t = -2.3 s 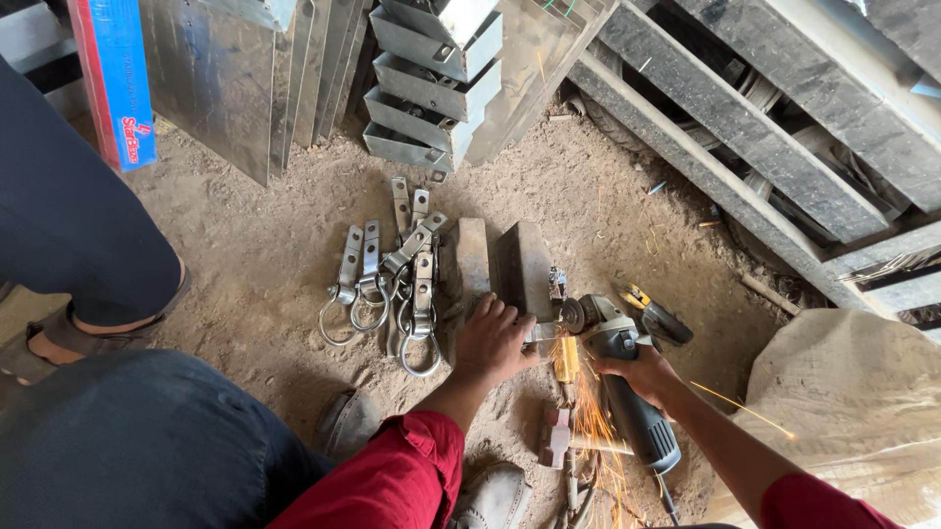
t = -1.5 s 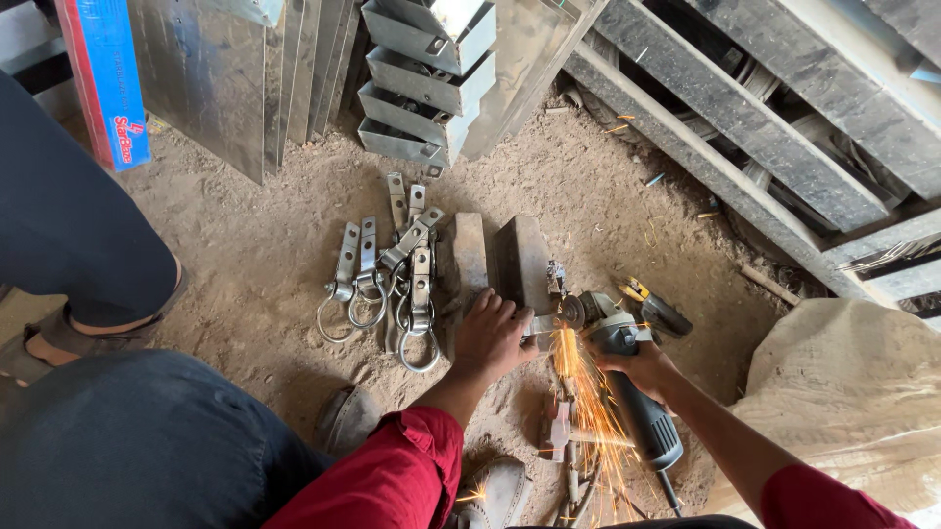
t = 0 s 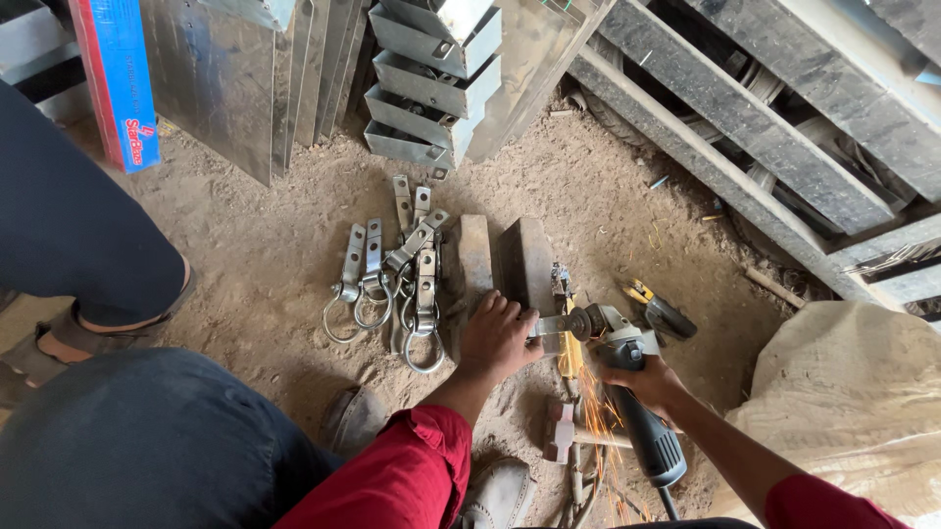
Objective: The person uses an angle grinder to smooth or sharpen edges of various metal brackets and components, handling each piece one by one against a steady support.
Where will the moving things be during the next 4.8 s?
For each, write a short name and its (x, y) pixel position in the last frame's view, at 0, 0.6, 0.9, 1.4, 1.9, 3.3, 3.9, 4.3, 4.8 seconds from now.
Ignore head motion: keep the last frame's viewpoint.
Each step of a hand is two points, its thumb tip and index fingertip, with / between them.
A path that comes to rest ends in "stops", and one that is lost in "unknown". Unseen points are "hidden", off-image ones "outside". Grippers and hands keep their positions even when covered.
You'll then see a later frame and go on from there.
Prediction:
left hand: (540, 342)/(528, 313) (541, 343)/(529, 311) (542, 342)/(530, 311) (542, 342)/(531, 310) (540, 343)/(529, 311) (525, 316)/(515, 328) (528, 325)/(525, 328) (529, 345)/(525, 326) (533, 343)/(518, 311)

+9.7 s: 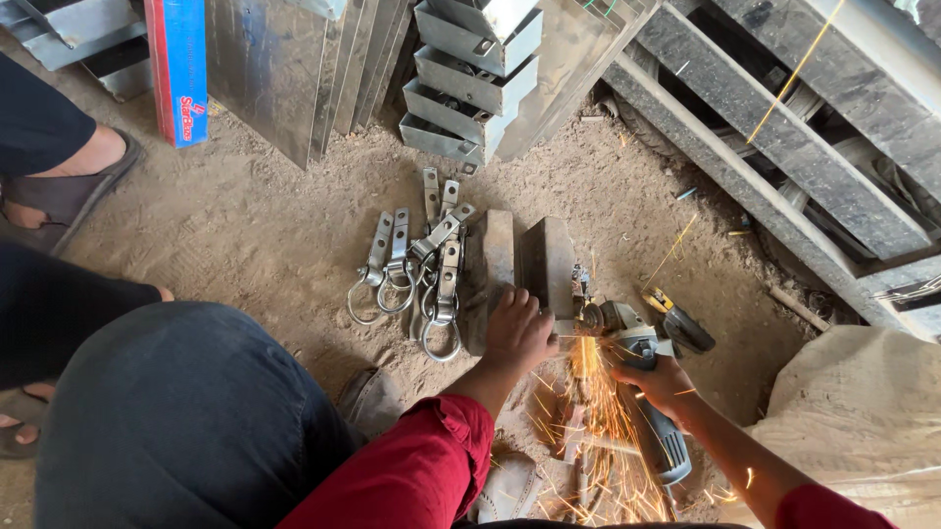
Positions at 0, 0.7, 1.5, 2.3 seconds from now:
right hand: (612, 371)/(624, 364) (619, 384)/(636, 378) (618, 385)/(633, 385) (615, 382)/(639, 372)

